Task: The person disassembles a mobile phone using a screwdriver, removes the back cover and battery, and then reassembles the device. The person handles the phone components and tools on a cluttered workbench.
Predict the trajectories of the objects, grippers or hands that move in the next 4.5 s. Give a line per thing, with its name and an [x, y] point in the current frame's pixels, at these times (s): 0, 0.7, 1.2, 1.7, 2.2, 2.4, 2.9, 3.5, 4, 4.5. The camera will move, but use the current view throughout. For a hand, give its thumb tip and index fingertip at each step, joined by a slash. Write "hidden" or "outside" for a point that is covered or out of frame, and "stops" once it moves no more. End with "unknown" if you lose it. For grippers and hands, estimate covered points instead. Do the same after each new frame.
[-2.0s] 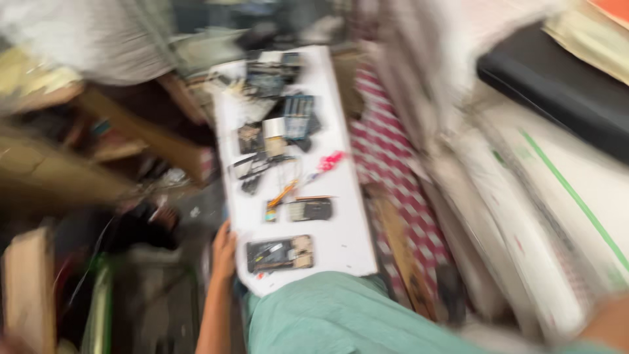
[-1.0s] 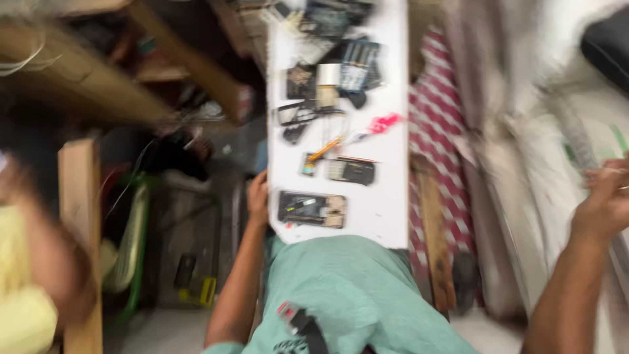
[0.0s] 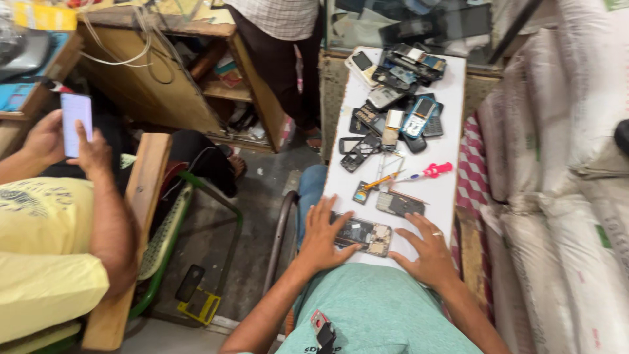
left hand: [360, 247]/[352, 210] [368, 256]/[366, 219] [373, 259]/[372, 223] [376, 264]/[376, 227] [379, 263]/[380, 212] [379, 264]/[381, 212] [379, 265]/[382, 217] [379, 263]/[379, 223] stops
right hand: [394, 255]/[399, 231] [399, 244]/[402, 228] [397, 240]/[398, 229] stops

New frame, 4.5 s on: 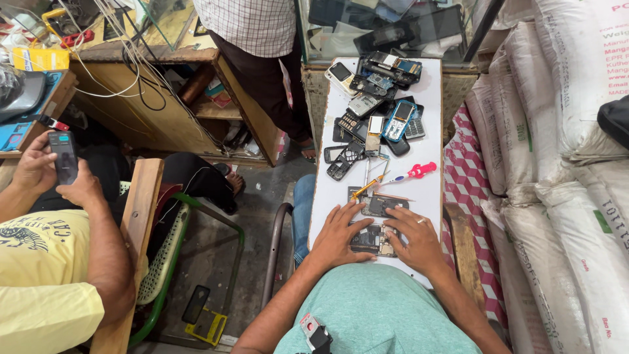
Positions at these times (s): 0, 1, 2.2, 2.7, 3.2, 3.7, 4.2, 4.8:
orange precision screwdriver: [368, 187] [368, 187] [368, 187] [365, 195] [403, 205] [446, 216] [452, 216] [457, 214]
black keypad phone front housing: [382, 206] [382, 206] [382, 206] [382, 206] [382, 206] [390, 206] [390, 195] [377, 181]
thin copper screwdriver: [392, 197] [392, 197] [392, 197] [392, 197] [392, 197] [392, 197] [402, 184] [387, 176]
left hand: [374, 261]/[371, 221] [374, 262]/[375, 223] [379, 265]/[377, 226] [376, 263]/[376, 224] [374, 258]/[369, 220] [383, 227]/[382, 205] [390, 218]/[386, 193] [364, 258]/[365, 224]
right hand: [387, 234]/[386, 224] [403, 262]/[403, 244] [441, 186]/[447, 165] [377, 194]/[373, 188] [520, 154]/[537, 144] [454, 215]/[455, 211] [464, 216]/[463, 212] [459, 218]/[468, 208]

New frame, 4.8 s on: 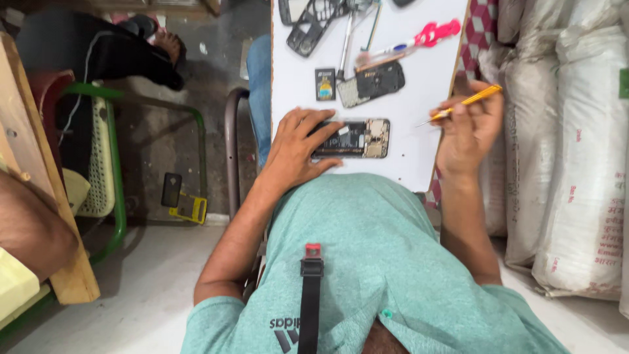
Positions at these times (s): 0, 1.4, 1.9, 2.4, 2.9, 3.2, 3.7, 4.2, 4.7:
opened black smartphone: [349, 139] [344, 141] [297, 140] [318, 131] [338, 127] [327, 131] [338, 126] stops
orange precision screwdriver: [464, 103] [405, 116] [402, 88] [412, 95] [447, 82] [424, 84] [389, 94] [381, 103] [371, 109]
small black phone cover plate: [378, 82] [378, 82] [377, 77] [377, 68] [391, 75] [375, 79] [345, 101] [343, 108] [345, 109]
left hand: [339, 166]/[340, 124] [356, 114]/[360, 110] [292, 115]/[301, 108] [321, 106]/[327, 102] [345, 107]/[348, 97] [339, 115]/[340, 100] [358, 125]/[352, 97] [341, 101]/[351, 100] [337, 100]/[346, 99]
right hand: [463, 107]/[478, 91] [388, 113]/[383, 100] [388, 99]/[393, 72] [399, 77]/[402, 66] [417, 73]/[420, 73] [399, 81]/[402, 74] [375, 97]/[372, 87] [367, 101]/[368, 92] [355, 132]/[362, 90]

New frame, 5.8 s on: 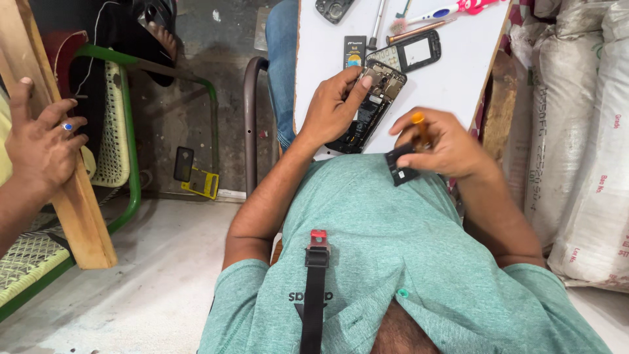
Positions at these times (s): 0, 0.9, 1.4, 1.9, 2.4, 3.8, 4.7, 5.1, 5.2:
opened black smartphone: [367, 108] [362, 109] [364, 111] [359, 113] [360, 114] [377, 117] [379, 129] [372, 116] [372, 112]
orange precision screwdriver: [421, 129] [457, 95] [411, 83] [390, 95] [388, 95] [434, 79] [446, 79] [426, 73] [423, 74]
small black phone cover plate: [402, 164] [425, 99] [378, 86] [374, 85] [373, 86] [390, 82] [396, 98] [381, 79] [379, 77]
left hand: [369, 79]/[369, 85] [375, 86]/[371, 86] [367, 109]/[367, 68] [365, 89]/[369, 70] [363, 84]/[371, 74] [376, 83]/[384, 87] [379, 85]/[391, 70] [369, 86]/[376, 60] [368, 83]/[375, 56]
right hand: [402, 161]/[395, 133] [427, 105]/[440, 76] [385, 95]/[389, 72] [372, 108]/[381, 76] [375, 105]/[381, 76] [410, 84]/[417, 67] [423, 81]/[425, 80] [404, 80]/[409, 65] [399, 77]/[405, 62]

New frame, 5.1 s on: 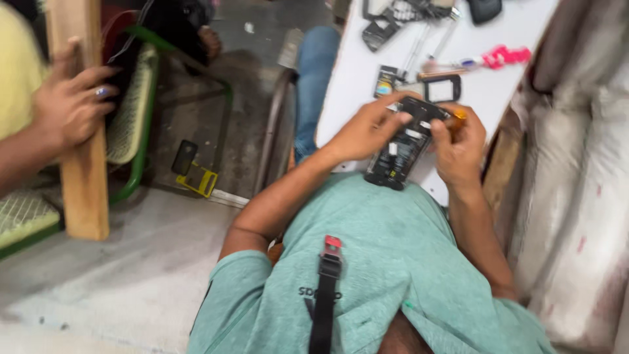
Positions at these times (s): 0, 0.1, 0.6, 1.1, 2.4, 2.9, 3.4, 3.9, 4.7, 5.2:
opened black smartphone: [404, 144] [404, 140] [381, 138] [405, 155] stops
orange precision screwdriver: [456, 120] [453, 120] [486, 131] [491, 114] [501, 119] [494, 127] [487, 132] stops
small black phone cover plate: [420, 114] [418, 112] [410, 132] [428, 155] [427, 161] stops
left hand: [408, 118]/[418, 98] [407, 114]/[418, 94] [409, 123]/[418, 109] [427, 152]/[436, 135] [441, 128]/[441, 120] [439, 126]/[437, 121] [439, 128]/[437, 122] [440, 128]/[439, 122] [440, 127]/[439, 121] [439, 134]/[449, 107]
right hand: [435, 121]/[442, 110] [432, 117]/[439, 107] [469, 136]/[472, 121] [480, 110]/[491, 107] [502, 118]/[511, 111] [491, 127]/[504, 121] [476, 132]/[492, 125] [478, 132]/[495, 124] [462, 133]/[514, 138] [468, 132]/[519, 134]

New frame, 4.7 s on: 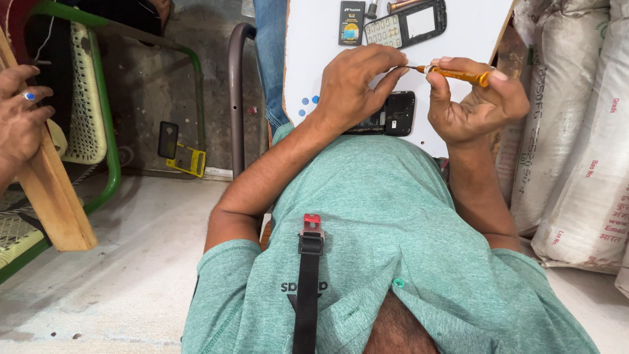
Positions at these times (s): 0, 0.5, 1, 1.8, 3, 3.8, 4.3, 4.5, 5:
opened black smartphone: [374, 117] [374, 117] [369, 106] [387, 75] [389, 77] stops
orange precision screwdriver: [454, 74] [457, 68] [485, 63] [490, 62] [448, 49] [445, 41] [448, 37] [450, 39] [457, 34]
small black phone cover plate: [399, 114] [399, 114] [403, 105] [424, 73] [416, 78] stops
left hand: [405, 71]/[402, 64] [405, 81]/[409, 45] [330, 137]/[342, 112] [354, 108]/[358, 80] [401, 111]/[418, 69] [398, 112]/[415, 75] [395, 114]/[407, 84] [396, 113]/[397, 86] [398, 113]/[406, 76]
right hand: [428, 76]/[488, 73] [436, 73]/[495, 66] [464, 67]/[527, 60] [473, 65]/[535, 56] [422, 54]/[462, 41] [410, 59]/[465, 32] [413, 58]/[467, 27] [414, 54]/[466, 29] [429, 43]/[488, 15]

